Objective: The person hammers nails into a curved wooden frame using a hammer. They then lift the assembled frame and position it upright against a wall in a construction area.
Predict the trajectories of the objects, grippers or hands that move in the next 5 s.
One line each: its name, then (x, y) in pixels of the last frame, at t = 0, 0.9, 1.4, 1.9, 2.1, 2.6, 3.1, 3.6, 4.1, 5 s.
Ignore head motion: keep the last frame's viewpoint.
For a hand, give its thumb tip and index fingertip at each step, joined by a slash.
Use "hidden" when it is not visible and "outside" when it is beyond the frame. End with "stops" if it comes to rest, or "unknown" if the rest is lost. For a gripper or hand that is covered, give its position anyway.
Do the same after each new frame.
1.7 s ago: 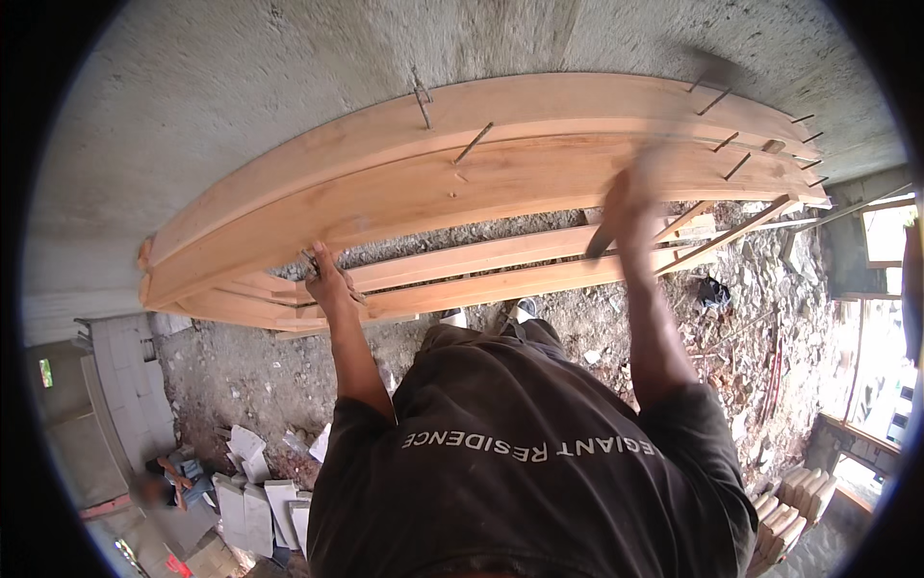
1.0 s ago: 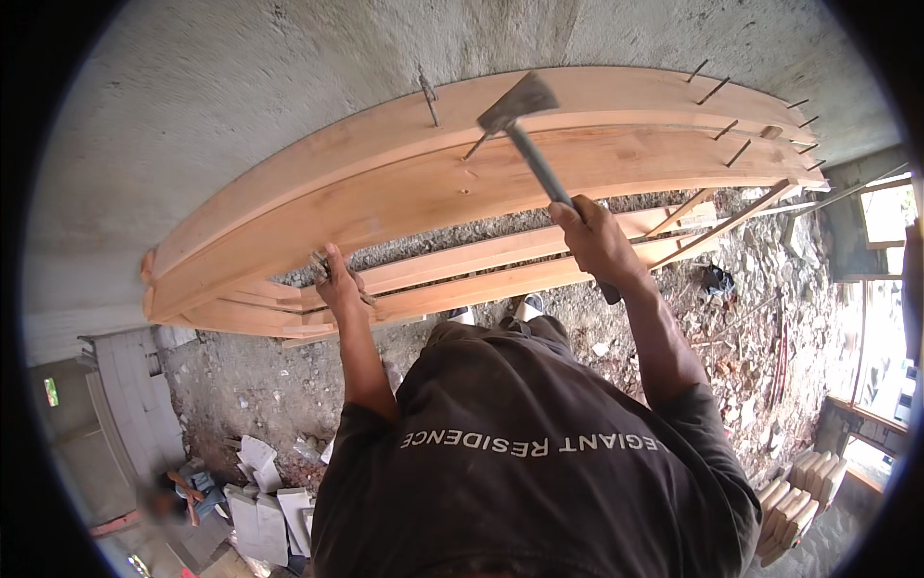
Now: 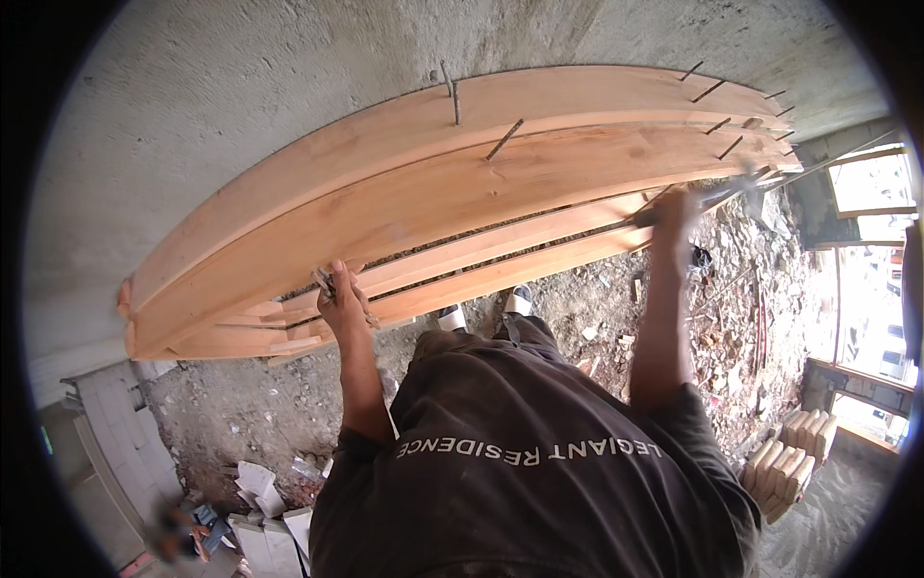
metal hatchet with grey handle: (715, 195) (694, 176) (487, 243) (480, 265) (516, 264) (615, 174) (577, 138) (620, 127) (595, 159) (667, 121)
bunch of long metal nails: (333, 289) (334, 292) (433, 308) (450, 328) (443, 320) (403, 228) (457, 160) (486, 157) (477, 159) (440, 169)
long bent metal nail: hidden hidden hidden hidden (465, 330) (527, 205) (514, 184) (513, 163) (508, 162) (508, 169)
left hand: (336, 263)/(350, 280) (339, 265)/(351, 284) (416, 260)/(461, 295) (451, 279)/(486, 316) (458, 289)/(468, 312) (434, 217)/(436, 228) (491, 173)/(481, 173) (509, 171)/(497, 169) (507, 173)/(494, 170) (466, 166)/(456, 164)
right hand: (655, 191)/(652, 193) (656, 197)/(654, 202) (470, 288)/(475, 286) (474, 309)/(476, 308) (492, 306)/(496, 303) (569, 185)/(568, 185) (547, 162)/(547, 165) (620, 157)/(608, 152) (607, 199)/(607, 175) (670, 155)/(663, 118)

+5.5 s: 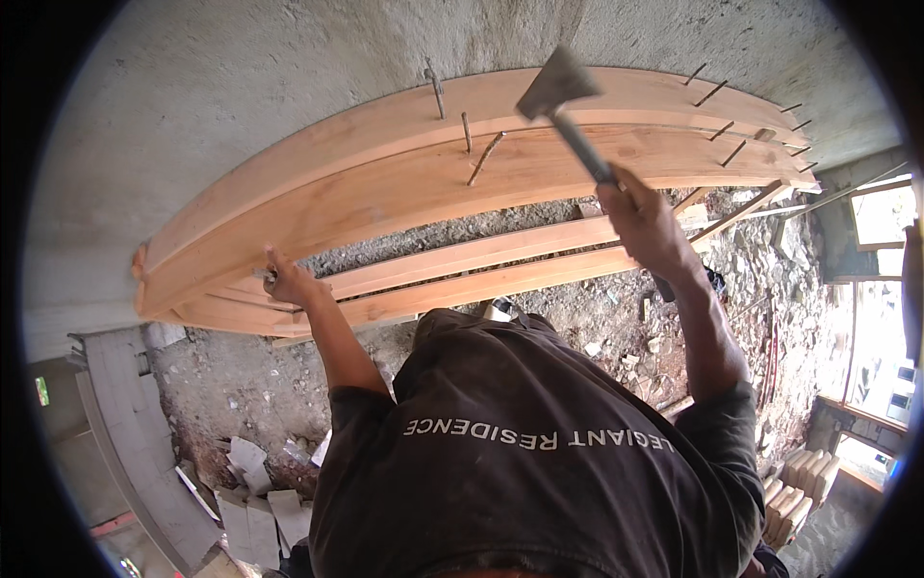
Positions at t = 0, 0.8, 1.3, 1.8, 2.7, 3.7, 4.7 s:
metal hatchet with grey handle: (580, 144) (630, 136) (558, 157) (594, 137) (588, 144) (644, 136) (580, 216)
bunch of long metal nails: (274, 277) (296, 266) (294, 266) (294, 273) (292, 278) (293, 277) (300, 279)
right hand: (606, 187)/(606, 172) (638, 176)/(635, 172) (606, 186)/(615, 194) (625, 178)/(628, 197) (612, 192)/(614, 198) (650, 178)/(640, 192) (571, 239)/(563, 242)

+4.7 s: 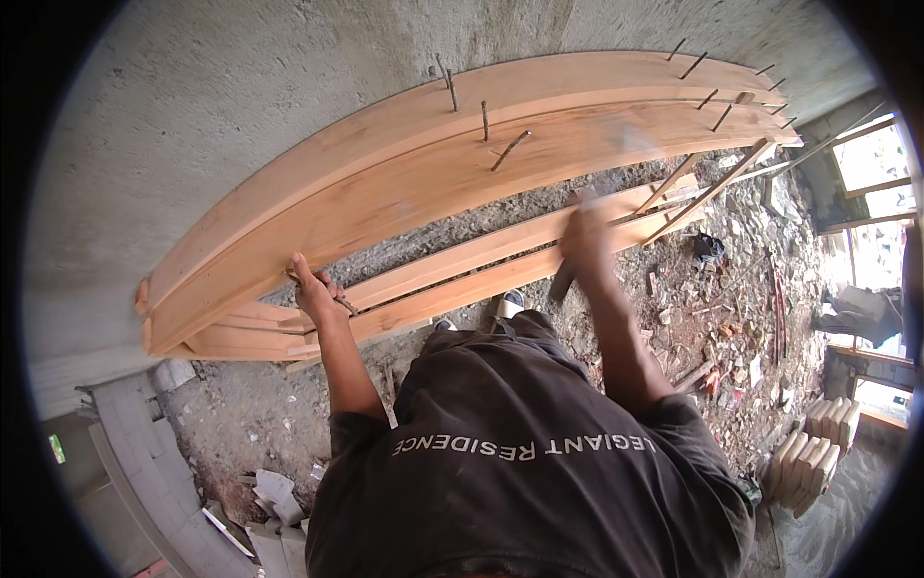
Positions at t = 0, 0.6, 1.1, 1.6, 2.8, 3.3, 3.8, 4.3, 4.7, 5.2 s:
metal hatchet with grey handle: (595, 188) (540, 194) (571, 208) (586, 220) (546, 404) (540, 419) (539, 427) (517, 393) (389, 361) (365, 344)
bunch of long metal nails: (321, 290) (326, 292) (322, 292) (322, 293) (467, 387) (507, 421) (502, 431) (427, 388) (357, 385) (222, 325)
long metal nail: hidden hidden hidden hidden hidden hidden hidden (473, 411) (367, 374) (241, 335)
left hand: (294, 253)/(315, 271) (297, 250)/(316, 275) (301, 254)/(321, 272) (304, 255)/(322, 267) (479, 389)/(476, 397) (517, 422)/(523, 430) (511, 437)/(521, 439) (439, 396)/(443, 391) (362, 384)/(363, 371) (223, 318)/(236, 316)
right hand: (590, 210)/(583, 215) (540, 224)/(535, 229) (563, 242)/(560, 258) (552, 279)/(558, 285) (529, 419)/(532, 419) (519, 439)/(516, 428) (518, 439)/(520, 439) (492, 398)/(498, 397) (367, 369)/(378, 367) (343, 349)/(353, 345)

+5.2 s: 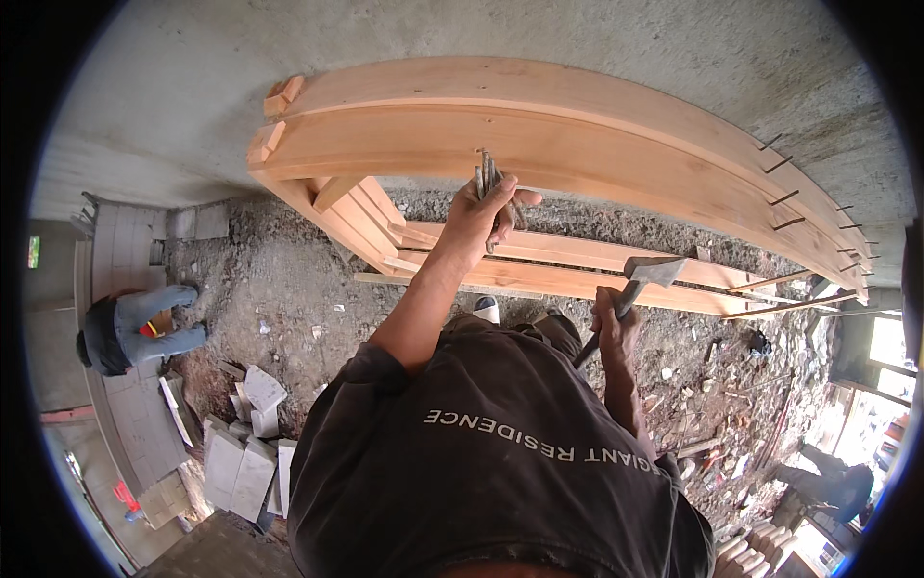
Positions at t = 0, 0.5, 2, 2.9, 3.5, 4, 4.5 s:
metal hatchet with grey handle: (627, 299) (696, 258) (685, 227) (670, 198) (585, 65) (630, 23) (670, 1)
bunch of long metal nails: (488, 185) (436, 81) (501, 41) (479, 39) (494, 47) (499, 50) (392, 67)
long metal nail: (517, 214) (505, 107) (496, 36) (490, 46) (496, 31) (498, 33) (493, 39)
left hand: (511, 180)/(520, 188) (473, 82)/(464, 89) (508, 47)/(504, 40) (491, 43)/(479, 41) (505, 52)/(495, 50) (504, 54)/(494, 54) (403, 68)/(400, 62)
right hand: (603, 293)/(597, 293) (666, 266)/(654, 259) (648, 226)/(642, 223) (652, 214)/(644, 211) (578, 109)/(591, 92) (595, 63)/(610, 46) (655, 29)/(658, 15)

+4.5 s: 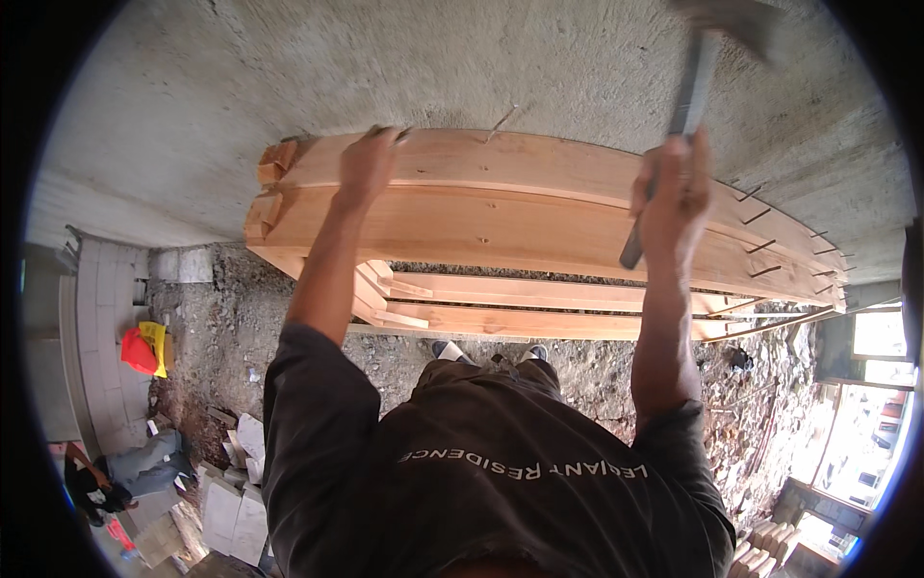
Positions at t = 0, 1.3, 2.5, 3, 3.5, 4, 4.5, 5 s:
metal hatchet with grey handle: (687, 104) (570, 151) (676, 131) (642, 137) (662, 122) (543, 184) (530, 209) (563, 206)
bunch of long metal nails: (390, 137) (351, 170) (361, 168) (364, 169) (360, 172) (450, 219) (489, 277) (487, 257)
left hand: (402, 140)/(396, 131) (355, 183)/(350, 172) (360, 177)/(354, 166) (362, 177)/(355, 168) (363, 175)/(355, 167) (456, 184)/(477, 209) (511, 267)/(520, 289) (507, 263)/(505, 260)
right hand: (671, 140)/(671, 113) (582, 184)/(584, 203) (629, 156)/(616, 170) (618, 172)/(609, 180) (619, 171)/(608, 184) (525, 240)/(530, 231) (528, 268)/(523, 269) (543, 256)/(540, 260)

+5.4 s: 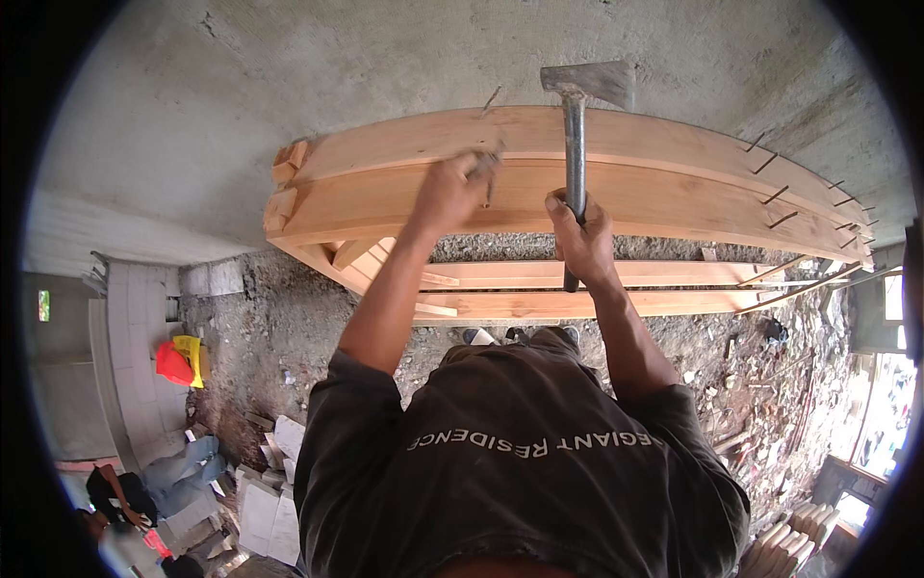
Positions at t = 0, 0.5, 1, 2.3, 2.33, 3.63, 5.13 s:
metal hatchet with grey handle: (576, 153) (606, 186) (594, 145) (698, 91) (744, 95) (615, 133) (570, 161)
bunch of long metal nails: (484, 162) (471, 114) (481, 122) (340, 177) stops
long metal nail: (491, 182) (486, 117) (498, 119) (492, 126) stops
left hand: (497, 167)/(488, 168) (485, 116)/(474, 117) (493, 124)/(483, 119) (346, 177)/(339, 173) stops
right hand: (552, 202)/(553, 207) (583, 229)/(579, 233) (592, 195)/(589, 194) (697, 132)/(659, 134) (735, 121)/(689, 113) (634, 175)/(613, 198) (584, 215)/(566, 229)

